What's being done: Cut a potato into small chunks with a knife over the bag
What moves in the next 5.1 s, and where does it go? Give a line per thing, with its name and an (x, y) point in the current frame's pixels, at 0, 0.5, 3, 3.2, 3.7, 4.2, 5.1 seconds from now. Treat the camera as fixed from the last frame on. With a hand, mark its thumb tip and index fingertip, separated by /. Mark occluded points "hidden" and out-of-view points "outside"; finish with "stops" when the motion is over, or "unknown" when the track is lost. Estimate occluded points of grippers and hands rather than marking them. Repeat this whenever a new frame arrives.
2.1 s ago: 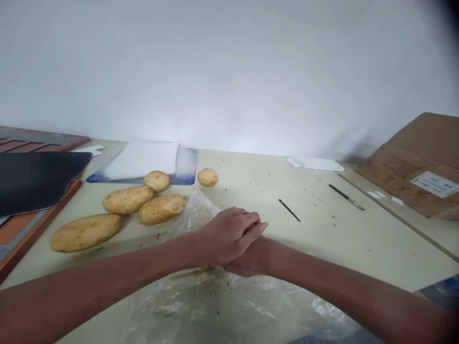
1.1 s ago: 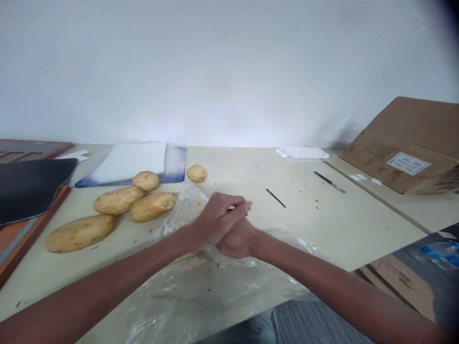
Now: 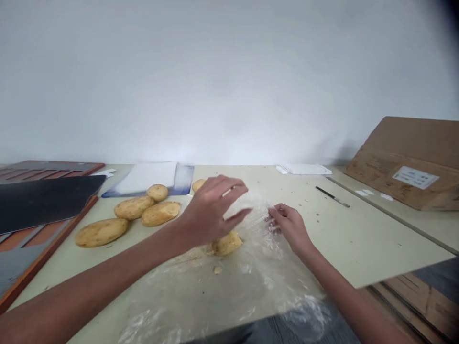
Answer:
partly peeled potato: (227, 244) (226, 229) hidden (172, 223) (177, 227) (177, 230) (180, 230)
short thin black knife blade: (274, 210) (274, 210) hidden (282, 212) (271, 185) (241, 201) (240, 213)
clear plastic bag: (233, 272) (236, 260) stops
left hand: (248, 211)/(245, 193) (229, 234)/(228, 230) unknown
right hand: (262, 213)/(263, 213) (280, 203)/(285, 199) unknown

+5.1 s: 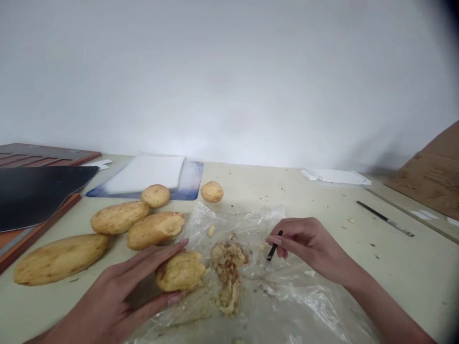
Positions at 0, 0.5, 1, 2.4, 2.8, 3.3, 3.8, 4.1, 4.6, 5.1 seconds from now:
partly peeled potato: (181, 271) (168, 281) (163, 299) (167, 310) (167, 312) (170, 304) (171, 303) (167, 303) (158, 305) (177, 299)
short thin black knife blade: (275, 246) (231, 252) (220, 269) (215, 276) (215, 276) (214, 278) (200, 281) (210, 276) (222, 266) hidden
left hand: (177, 288)/(182, 245) (169, 289)/(180, 252) (166, 305)/(174, 269) (167, 329)/(180, 277) outside/(174, 274) (163, 327)/(177, 279) (168, 314)/(177, 281) (162, 307)/(172, 277) (144, 325)/(159, 271) (181, 304)/(199, 275)
right hand: (270, 242)/(270, 251) (230, 247)/(224, 259) (222, 268)/(212, 284) (223, 269)/(217, 294) (216, 276)/(202, 289) (211, 277)/(199, 306) (212, 281)/(205, 299) (224, 269)/(220, 286) (236, 263)/(231, 272) (234, 292)/(227, 302)

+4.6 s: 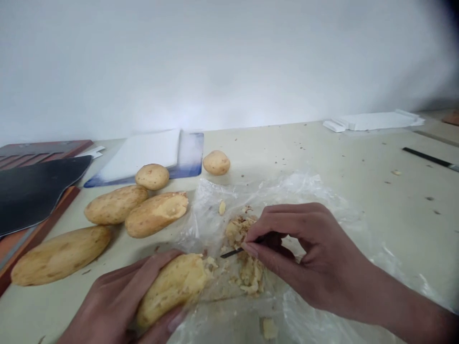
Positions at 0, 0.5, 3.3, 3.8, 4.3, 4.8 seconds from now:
partly peeled potato: (174, 288) (188, 291) (181, 278) (188, 279) (184, 280) (185, 289)
short thin black knife blade: (236, 251) hidden (218, 281) (218, 270) (242, 238) (233, 270)
left hand: (163, 307)/(169, 255) (193, 296)/(211, 259) (172, 277)/(174, 246) (182, 273)/(175, 290) (199, 311)/(186, 253) (200, 306)/(192, 254)
right hand: (254, 246)/(249, 258) (256, 283)/(247, 297) (247, 311)/(241, 315) (245, 302)/(232, 301) (265, 246)/(261, 260) (259, 272)/(244, 265)

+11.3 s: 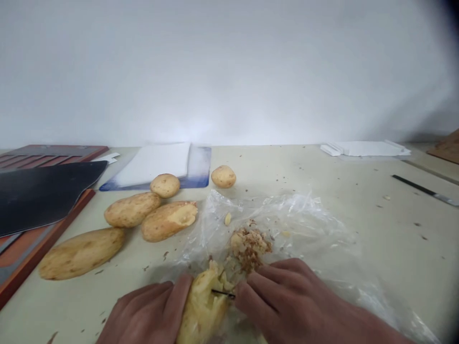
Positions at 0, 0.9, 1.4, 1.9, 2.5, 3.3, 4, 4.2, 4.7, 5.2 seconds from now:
partly peeled potato: hidden (197, 310) (197, 320) (197, 332) (198, 308) (200, 299) (199, 306) (194, 309) (195, 305) (198, 314)
short thin black knife blade: (225, 293) (231, 295) (236, 296) (232, 321) (222, 303) (233, 284) (233, 287) (232, 291) (233, 295) (233, 298)
right hand: (250, 308)/(250, 317) (255, 304)/(254, 311) (269, 290)/(261, 311) (248, 333)/(255, 341) (248, 319)/(251, 337) (272, 292)/(264, 316) (264, 289)/(258, 312) (255, 297)/(257, 309) (256, 313)/(252, 314) (243, 297)/(252, 314)

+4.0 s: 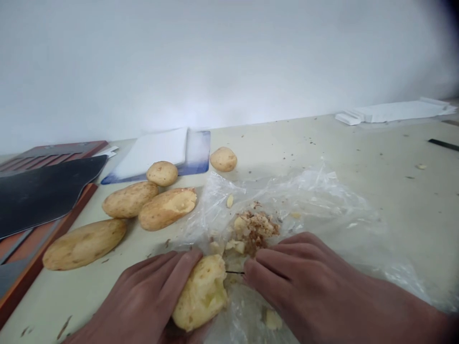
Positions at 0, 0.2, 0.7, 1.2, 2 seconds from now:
short thin black knife blade: (236, 272) (235, 277) (236, 281) (236, 284) (235, 288)
left hand: (202, 309)/(211, 263) (193, 328)/(207, 263) (193, 318)/(210, 258) (191, 335)/(209, 262) (185, 338)/(204, 256)
right hand: (270, 273)/(263, 297) (261, 282)/(262, 294) (262, 299)/(258, 300) (247, 282)/(258, 298) (263, 291)/(265, 307)

